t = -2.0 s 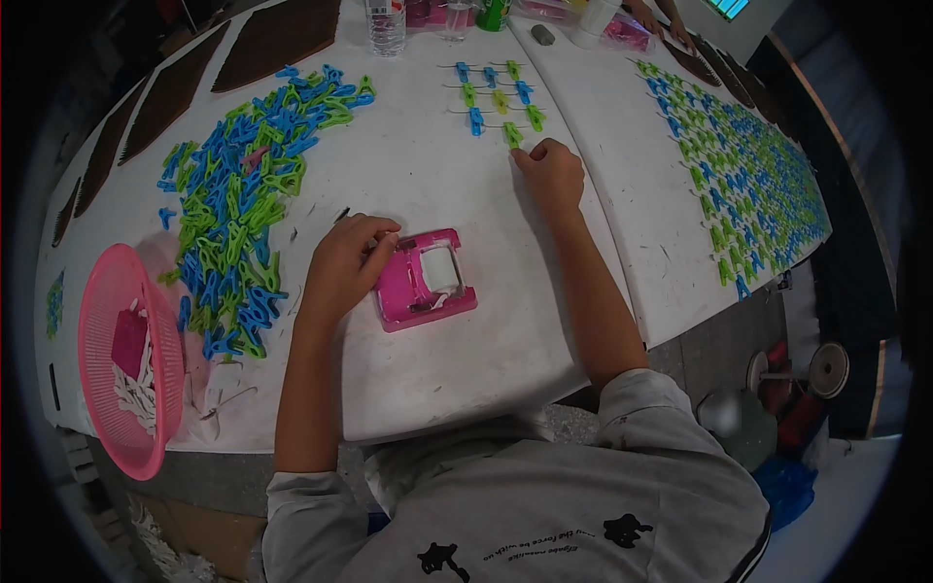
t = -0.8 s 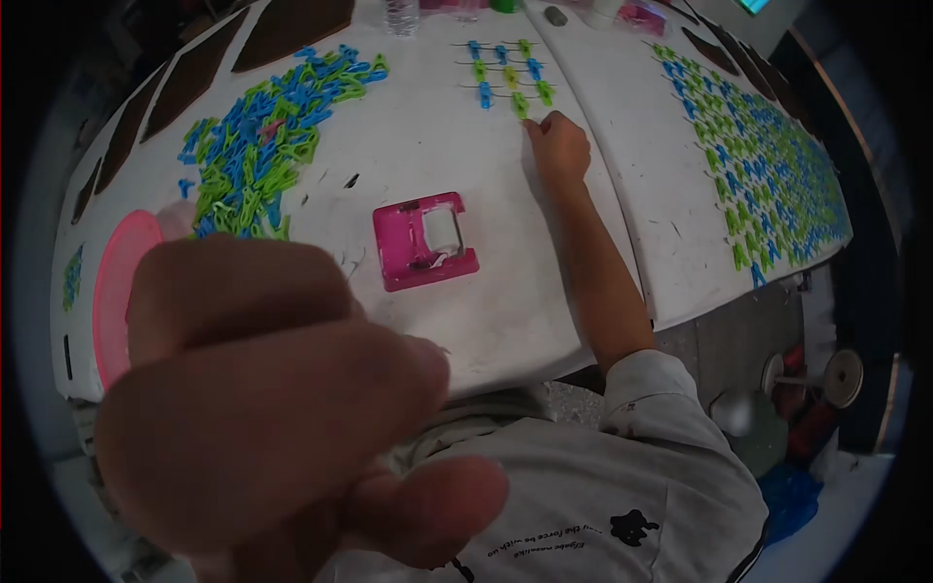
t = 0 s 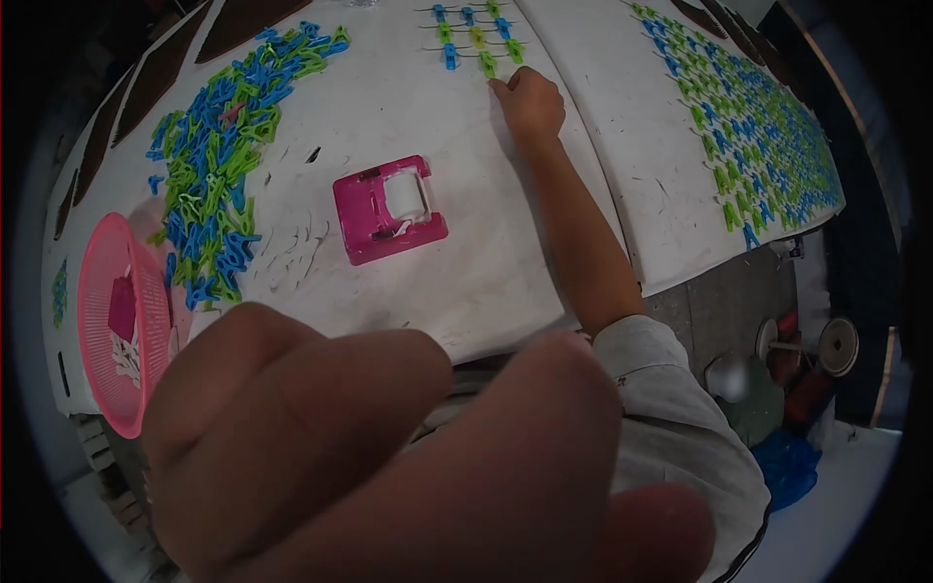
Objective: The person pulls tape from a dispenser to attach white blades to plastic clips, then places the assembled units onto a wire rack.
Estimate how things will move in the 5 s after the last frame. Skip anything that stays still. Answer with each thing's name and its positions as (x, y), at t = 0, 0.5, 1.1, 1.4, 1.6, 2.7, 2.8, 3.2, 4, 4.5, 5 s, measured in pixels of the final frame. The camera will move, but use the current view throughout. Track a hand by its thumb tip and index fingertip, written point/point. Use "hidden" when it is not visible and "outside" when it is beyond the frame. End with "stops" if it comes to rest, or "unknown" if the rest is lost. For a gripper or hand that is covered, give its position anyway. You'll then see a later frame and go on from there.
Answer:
thin white blade: hidden hidden hidden hidden hidden (355, 138) (368, 145) (382, 166) (391, 174) (387, 175) (381, 175)
left hand: (418, 404)/(378, 364) (443, 405)/(403, 349) (286, 149)/(288, 137) (292, 180)/(292, 164) (305, 176)/(302, 165) (320, 157)/(315, 151) (332, 165)/(327, 156) (366, 181)/(352, 164) (372, 188)/(382, 161) (376, 184)/(379, 162) (373, 189)/(371, 163)
right hand: (490, 87)/(510, 93) (493, 89)/(512, 93) (499, 92)/(515, 92) (499, 90)/(513, 96) (505, 69)/(518, 72) (421, 227)/(430, 205) (418, 166)/(421, 143) (409, 171)/(400, 156) (400, 188)/(394, 172) stops

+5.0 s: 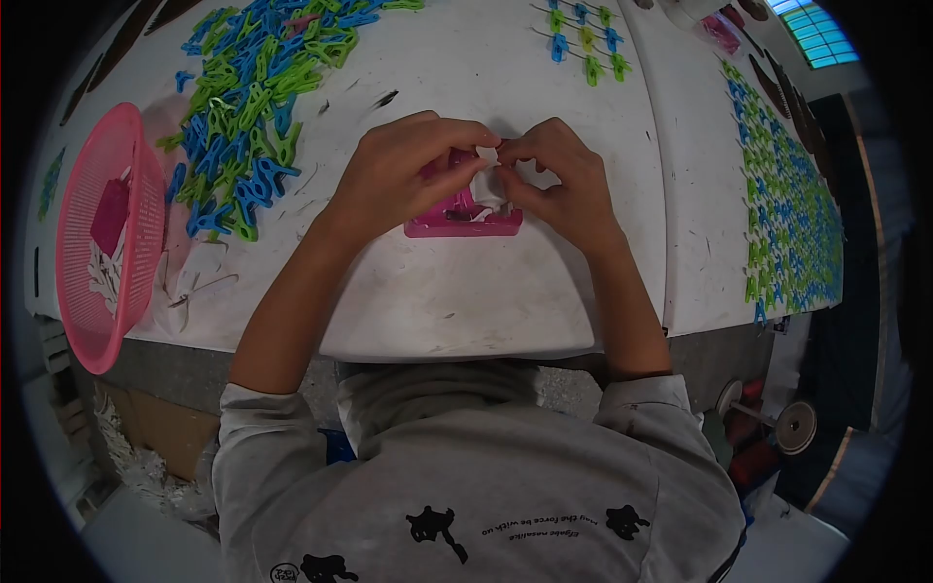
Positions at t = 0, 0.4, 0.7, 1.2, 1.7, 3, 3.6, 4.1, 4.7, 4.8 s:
green plastic clip: hidden hidden hidden hidden hidden hidden hidden (297, 82) (328, 89) (341, 97)
thin white blade: (488, 153) (483, 156) (479, 161) (480, 164) (494, 168) (503, 162) (508, 169) (276, 55) (305, 59) (312, 60)
left hand: (475, 166)/(490, 138) (471, 167)/(480, 141) (467, 169)/(481, 149) (464, 171)/(474, 157) (463, 173)/(472, 160) (479, 179)/(476, 168) (486, 174)/(497, 159) (278, 58)/(276, 64) (311, 68)/(309, 70) (315, 70)/(314, 69)
right hand: (503, 175)/(502, 158) (509, 178)/(506, 164) (511, 178)/(507, 165) (520, 180)/(513, 169) (525, 180)/(518, 168) (508, 171)/(504, 137) (516, 194)/(530, 142) (581, 146)/(648, 90) (567, 136)/(625, 82) (567, 136)/(623, 80)

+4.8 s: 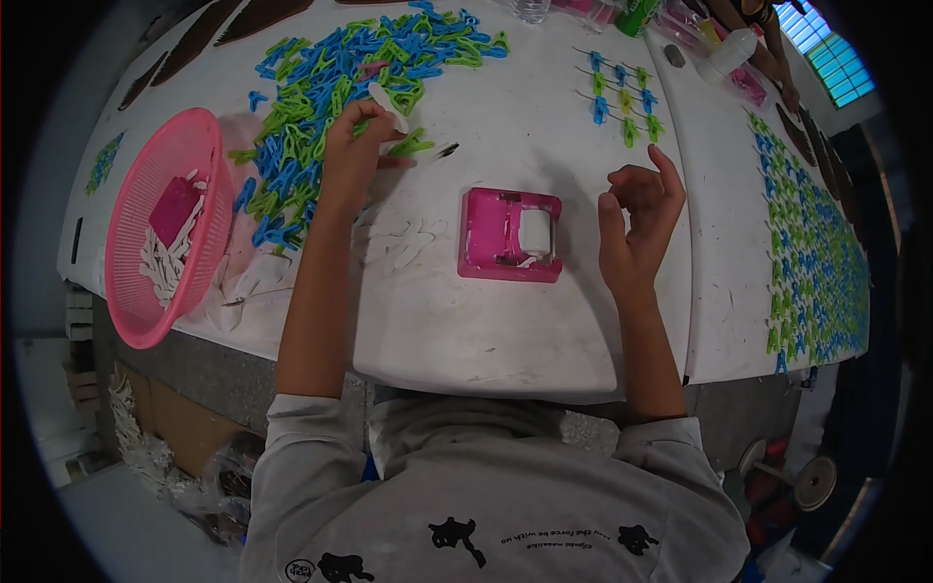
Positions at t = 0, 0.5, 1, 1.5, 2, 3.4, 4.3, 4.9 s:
green plastic clip: (411, 144) (418, 144) (530, 206) (575, 193) (584, 181) (558, 188) (565, 200) (577, 195)
thin white blade: (388, 108) (393, 112) (487, 153) (481, 145) (511, 171) (535, 173) (545, 184) (564, 189)
left hand: (390, 117)/(388, 116) (394, 120)/(393, 123) (481, 154)/(494, 153) (480, 152)/(481, 153) (503, 167)/(504, 150) (517, 187)/(525, 166) (522, 198)/(531, 178) (509, 197)/(519, 170)
right hand: (602, 195)/(649, 147) (600, 194)/(646, 146) (536, 238)/(556, 175) (569, 223)/(591, 180) (598, 202)/(611, 182) (576, 214)/(582, 188) (563, 215)/(570, 177) (565, 213)/(568, 189)

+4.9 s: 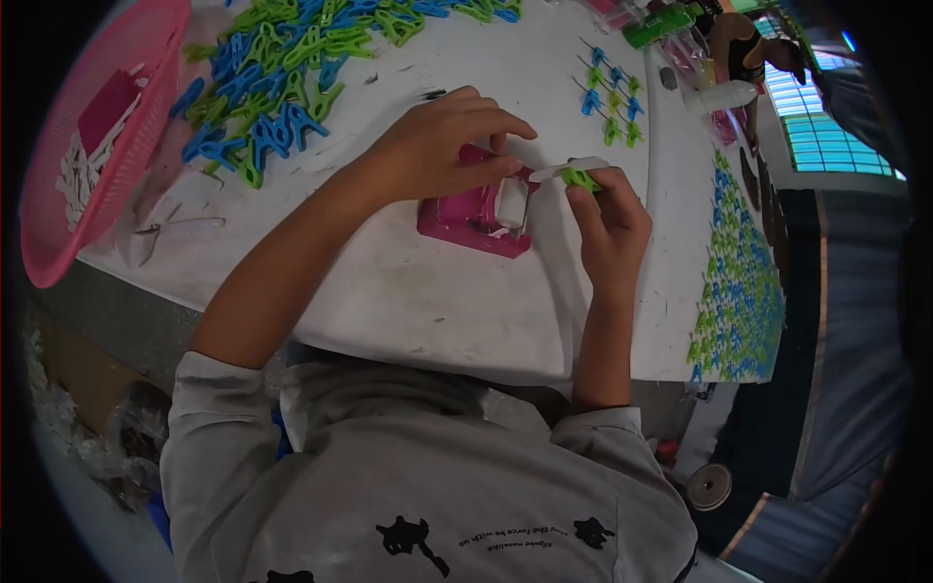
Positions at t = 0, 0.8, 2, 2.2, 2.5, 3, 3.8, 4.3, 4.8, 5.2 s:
green plastic clip: (579, 179) (514, 194) (503, 208) (505, 211) (509, 214) (519, 221) (525, 229) (622, 177) (629, 150) (669, 178)
thin white blade: (567, 169) (493, 180) (480, 199) (483, 205) (488, 210) (498, 224) (504, 230) (599, 162) (622, 144) (666, 169)
left hand: (506, 161)/(527, 136) (477, 126)/(477, 122) (458, 104)/(458, 99) (461, 105)/(458, 100) (460, 106)/(459, 99) (461, 107)/(459, 101) (462, 111)/(461, 106) (467, 116)/(464, 112) stops
right hand: (561, 193)/(571, 170) (541, 182)/(553, 165) (535, 195)/(532, 177) (537, 196)/(536, 178) (538, 200)/(536, 182) (551, 207)/(548, 190) (561, 214)/(563, 202) (610, 166)/(617, 159) (618, 153)/(615, 151) (652, 180)/(648, 182)

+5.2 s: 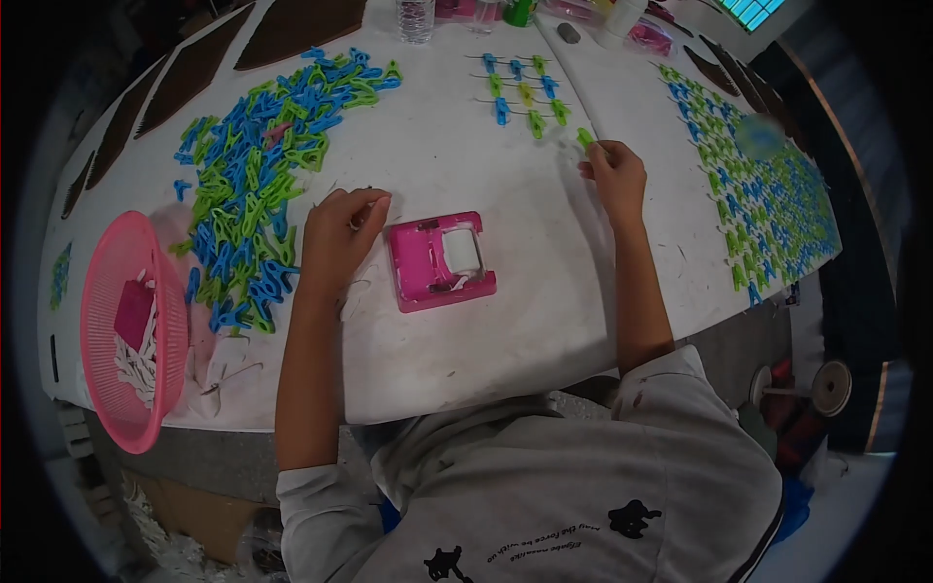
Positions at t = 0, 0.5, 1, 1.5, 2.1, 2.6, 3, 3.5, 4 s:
left hand: (384, 204)/(382, 198) (388, 208)/(386, 200) (389, 208)/(389, 200) (387, 208)/(387, 201) (387, 208)/(386, 202) (388, 208)/(388, 201) (386, 206)/(384, 199) (333, 234)/(323, 222) (350, 257)/(338, 239)
right hand: (589, 145)/(591, 148) (577, 149)/(589, 155) (576, 151)/(588, 156) (574, 152)/(588, 156) (576, 163)/(587, 165) (574, 157)/(585, 160) (574, 155)/(585, 157) (570, 168)/(587, 175) (688, 425)/(673, 422)

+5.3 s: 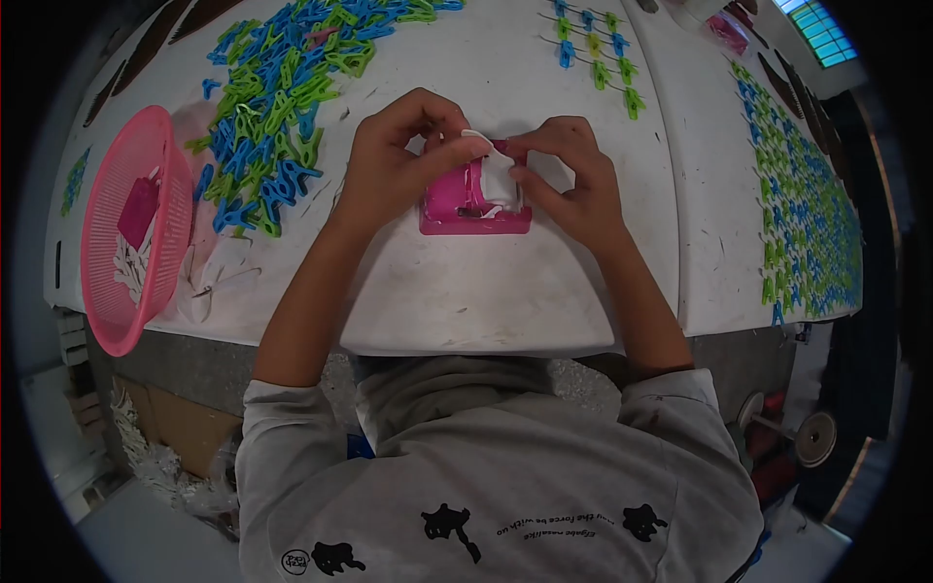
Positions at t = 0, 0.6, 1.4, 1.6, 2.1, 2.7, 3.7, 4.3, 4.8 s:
thin white blade: (485, 147) (543, 132) (504, 149) (502, 151) (491, 153) (485, 160) (494, 168) (508, 158) (476, 132)
left hand: (479, 149)/(462, 135) (450, 226)/(477, 125) (488, 156)/(495, 135) (486, 158)/(495, 133) (465, 157)/(473, 138) (449, 164)/(456, 150) (467, 172)/(465, 163) (484, 178)/(480, 166) (474, 142)/(471, 122)
right hand: (520, 172)/(513, 136) (539, 152)/(544, 135) (506, 169)/(504, 152) (506, 170)/(505, 154) (507, 171)/(507, 153) (512, 173)/(506, 155) (533, 177)/(516, 163) (514, 161)/(525, 111) (532, 210)/(640, 125)

